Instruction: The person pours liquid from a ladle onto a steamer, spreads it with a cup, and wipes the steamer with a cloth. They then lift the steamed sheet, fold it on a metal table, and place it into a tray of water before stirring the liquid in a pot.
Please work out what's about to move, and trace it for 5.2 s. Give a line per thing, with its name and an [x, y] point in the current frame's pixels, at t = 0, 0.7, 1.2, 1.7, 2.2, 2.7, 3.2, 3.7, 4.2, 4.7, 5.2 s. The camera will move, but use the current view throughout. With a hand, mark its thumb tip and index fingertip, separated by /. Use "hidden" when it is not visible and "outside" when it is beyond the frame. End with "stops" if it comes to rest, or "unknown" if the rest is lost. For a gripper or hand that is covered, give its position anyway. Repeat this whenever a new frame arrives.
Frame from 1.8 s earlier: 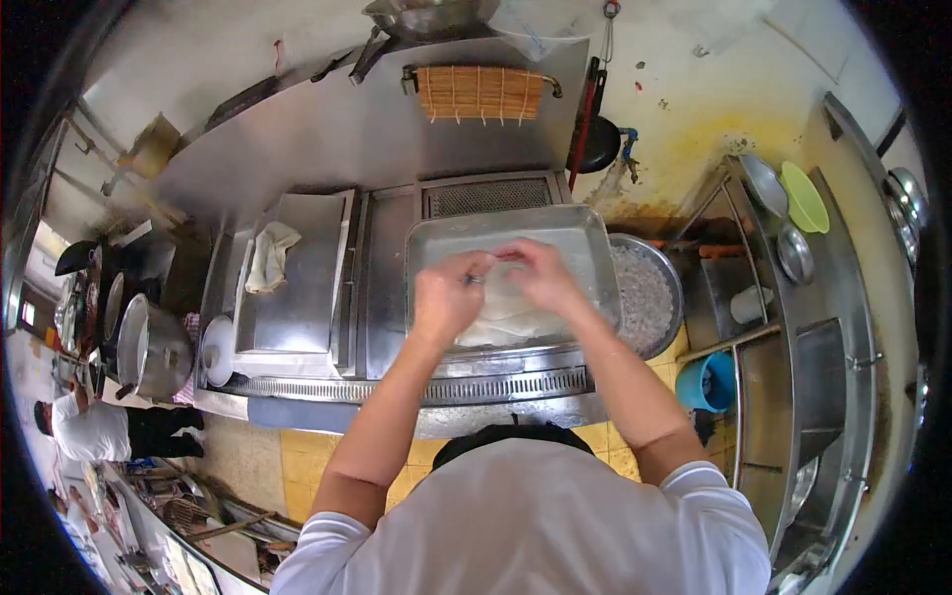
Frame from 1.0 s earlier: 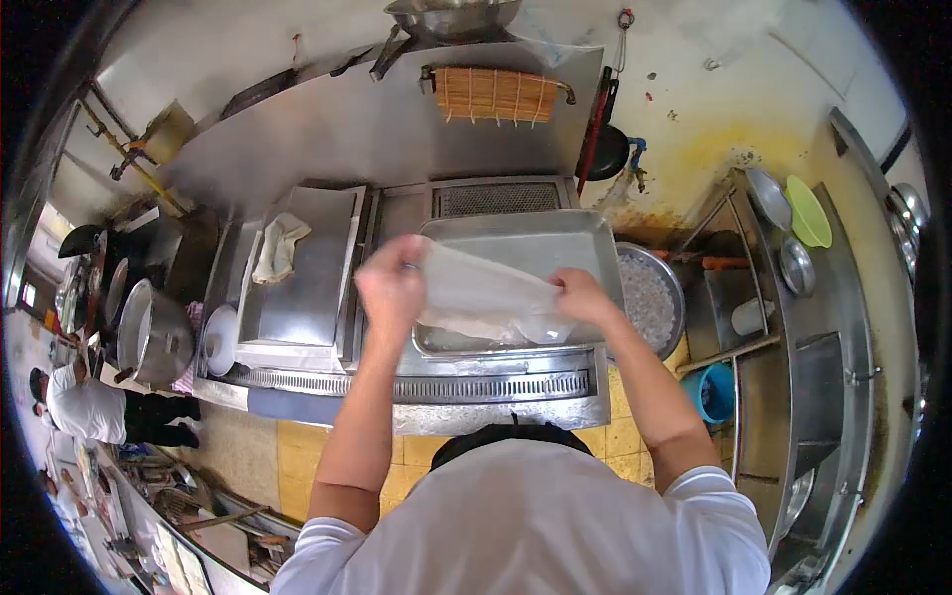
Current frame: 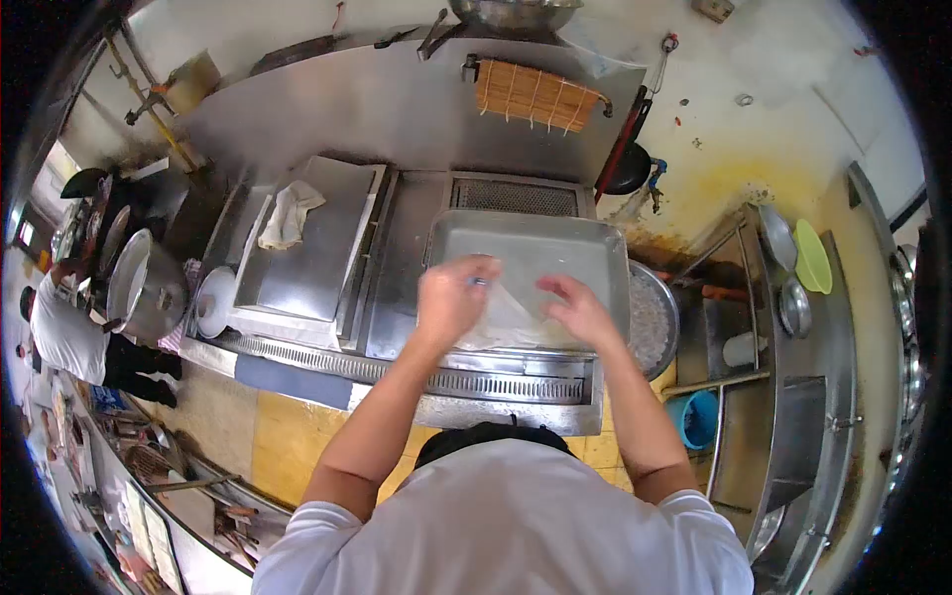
wet white steaming cloth: [503, 320] [579, 291] [534, 292] [530, 273] [522, 270] [505, 279] [505, 279] [505, 279] hidden hidden hidden
left hand: [490, 269]/[489, 262] [475, 298]/[457, 297] [380, 244]/[376, 259] [486, 279]/[488, 249] [453, 322]/[458, 314] [465, 393]/[452, 371] [382, 480]/[375, 481] [287, 578]/[285, 580] outside outside outside
right hand: [548, 301]/[543, 290] [702, 215]/[693, 223] [713, 266]/[709, 270] [588, 291]/[591, 257] [590, 337]/[595, 328] [487, 376]/[492, 366] [413, 438]/[403, 424] [281, 562]/[269, 555] outside/[261, 592] outside outside

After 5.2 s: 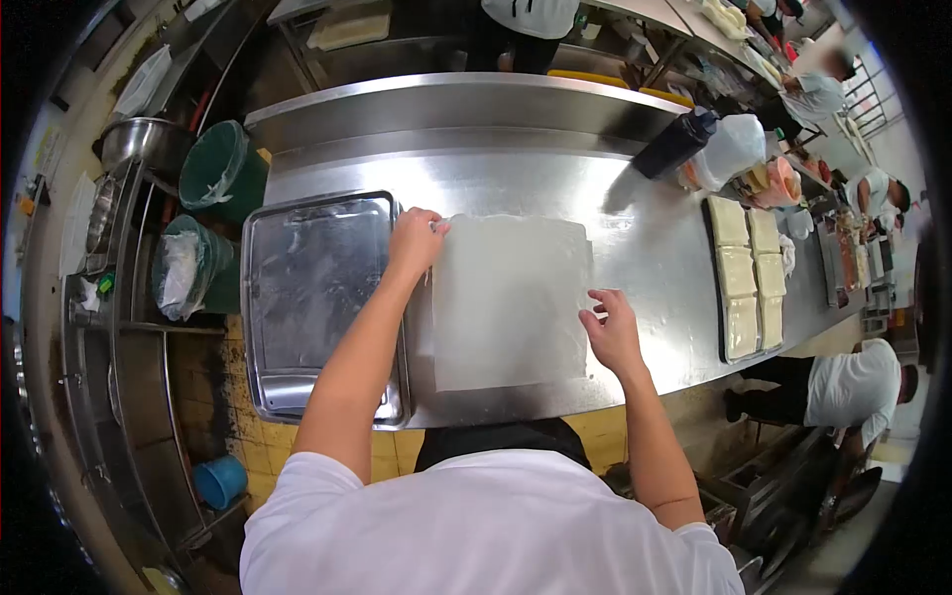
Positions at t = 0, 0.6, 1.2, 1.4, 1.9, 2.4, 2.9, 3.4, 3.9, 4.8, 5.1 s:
steamed rice noodle sheet: [510, 302] [509, 300] [505, 298] [507, 301] [510, 300] [513, 302] [519, 320] [506, 327] [519, 323] [503, 327] [506, 329]
left hand: [446, 229]/[438, 222] [454, 226]/[446, 220] [453, 229]/[445, 227] [456, 228]/[449, 230] [452, 222]/[444, 224] [450, 226]/[443, 228] [435, 276]/[437, 268] [449, 312]/[450, 302] [430, 273]/[427, 262] [455, 284]/[442, 276] [455, 283]/[442, 281]
right hand: [584, 313]/[591, 295] [546, 244]/[550, 232] [475, 198]/[472, 184] [476, 231]/[471, 229] [578, 234]/[573, 230] [587, 239]/[589, 235] [602, 279]/[602, 278] [545, 311]/[557, 279] [457, 317]/[476, 277] [484, 269]/[487, 250] [517, 290]/[516, 291]

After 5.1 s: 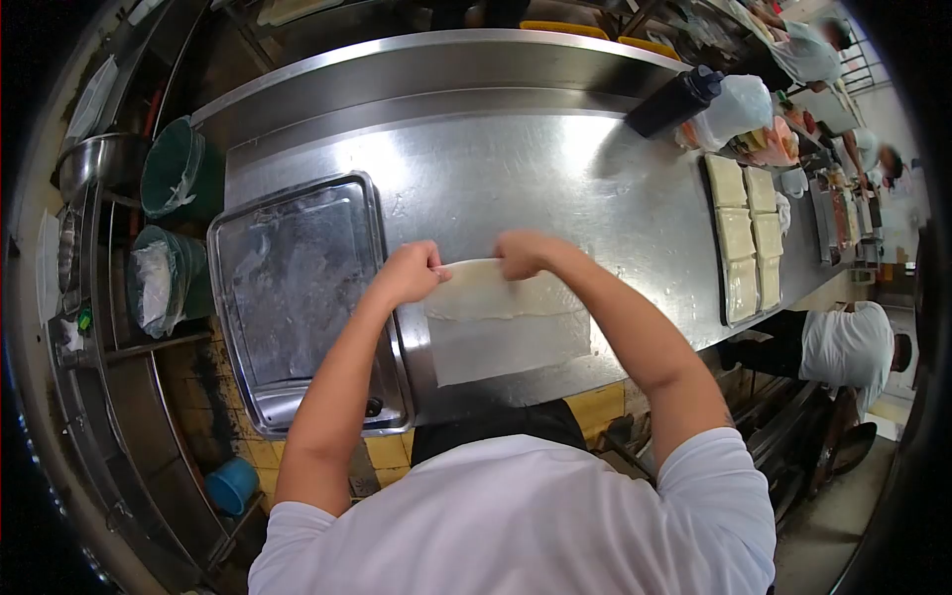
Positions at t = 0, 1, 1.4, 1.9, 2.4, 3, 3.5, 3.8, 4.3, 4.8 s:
steamed rice noodle sheet: [506, 315] [526, 333] [526, 365] [518, 378] [514, 370] [539, 373] [659, 444] [559, 473] [239, 461] [279, 347]
left hand: [446, 273]/[431, 272] [449, 320]/[441, 310] [444, 387]/[444, 376] [425, 383]/[418, 372] [446, 371]/[437, 353] [480, 364]/[466, 370] [670, 419]/[646, 421] [534, 447]/[502, 440] [167, 385]/[165, 389] [349, 341]/[341, 332]
right hand: [514, 273]/[512, 272] [609, 298]/[605, 294] [606, 364]/[604, 357] [533, 355]/[529, 337] [456, 362]/[456, 346] [584, 391]/[584, 378] [613, 403]/[612, 392] [589, 397]/[588, 386] [360, 393]/[363, 375] [355, 309]/[323, 325]

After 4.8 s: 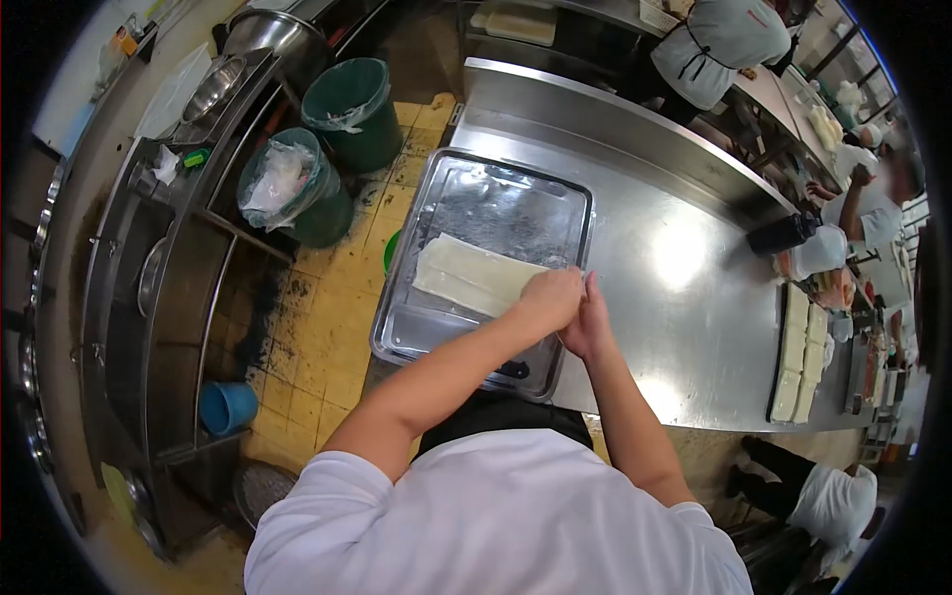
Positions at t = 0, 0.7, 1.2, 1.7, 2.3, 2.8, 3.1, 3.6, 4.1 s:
steamed rice noodle sheet: [483, 277] [499, 287] [502, 287] [504, 287] [501, 282] [495, 276] [496, 276] [487, 272] [487, 272]
left hand: [576, 292]/[568, 284] [448, 248]/[436, 243] [447, 251]/[436, 245] [449, 248]/[441, 249] [432, 232]/[425, 231] [433, 230]/[423, 228] [425, 246]/[408, 231] [410, 260]/[389, 245] [429, 231]/[406, 230]
right hand: [590, 272]/[550, 273] [558, 291]/[550, 289] [559, 289]/[552, 288] [560, 288]/[553, 287] [562, 285]/[555, 277] [553, 280]/[547, 274] [566, 287]/[573, 265] [539, 311]/[557, 278] [539, 326]/[559, 294]

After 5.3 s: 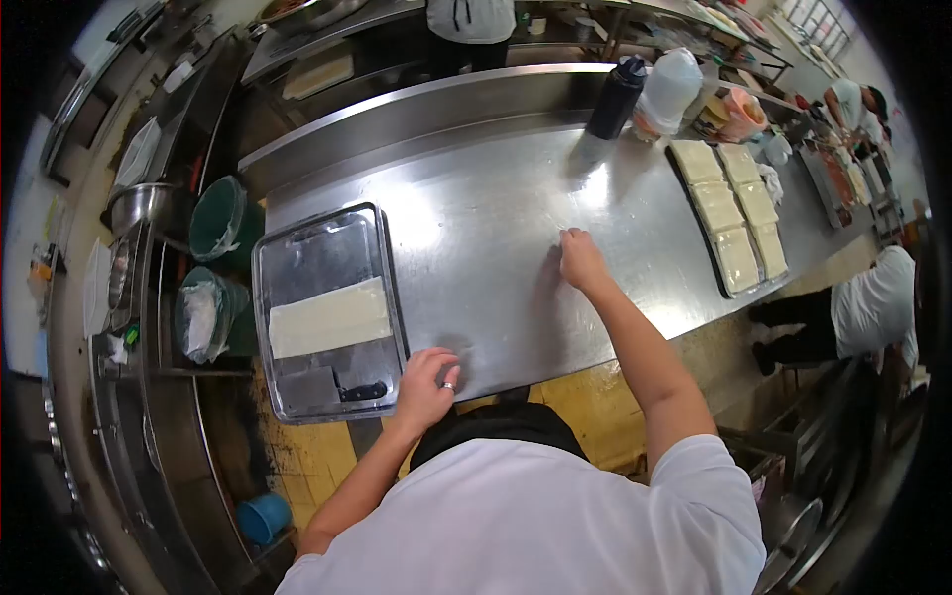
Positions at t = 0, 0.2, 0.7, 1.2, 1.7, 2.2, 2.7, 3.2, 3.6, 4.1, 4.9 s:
left hand: [455, 372]/[453, 361] [482, 382]/[480, 371] [465, 387]/[461, 377] [354, 394]/[351, 386] [239, 426]/[234, 420] [283, 404]/[283, 397] [443, 545]/[454, 543] outside outside outside outside
right hand: [565, 254]/[565, 243] [565, 247]/[562, 243] [546, 248]/[542, 253] [473, 243]/[472, 252] [144, 365]/[129, 338] [337, 418]/[341, 406] [451, 558]/[463, 549] outside outside outside outside

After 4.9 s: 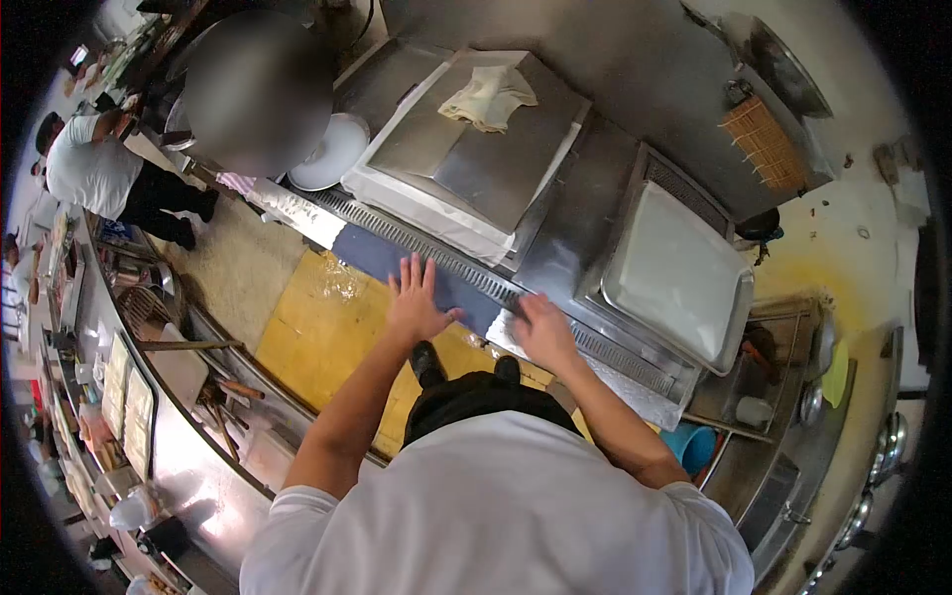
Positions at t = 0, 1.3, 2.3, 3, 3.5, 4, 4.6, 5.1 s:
metal ladle: hidden [145, 166] hidden [178, 117] [135, 143] [184, 106] [161, 131] [168, 110]
left hand: [460, 311]/[427, 259] [284, 385]/[273, 375] [161, 255]/[164, 251] [156, 192]/[161, 185] [169, 150]/[173, 143] stops
right hand: [519, 322]/[524, 300] [305, 283]/[317, 278] [156, 148]/[144, 140] [204, 112]/[212, 107] [152, 128]/[159, 121] [214, 110]/[221, 109] [193, 125]/[198, 125] [197, 87]/[202, 86]

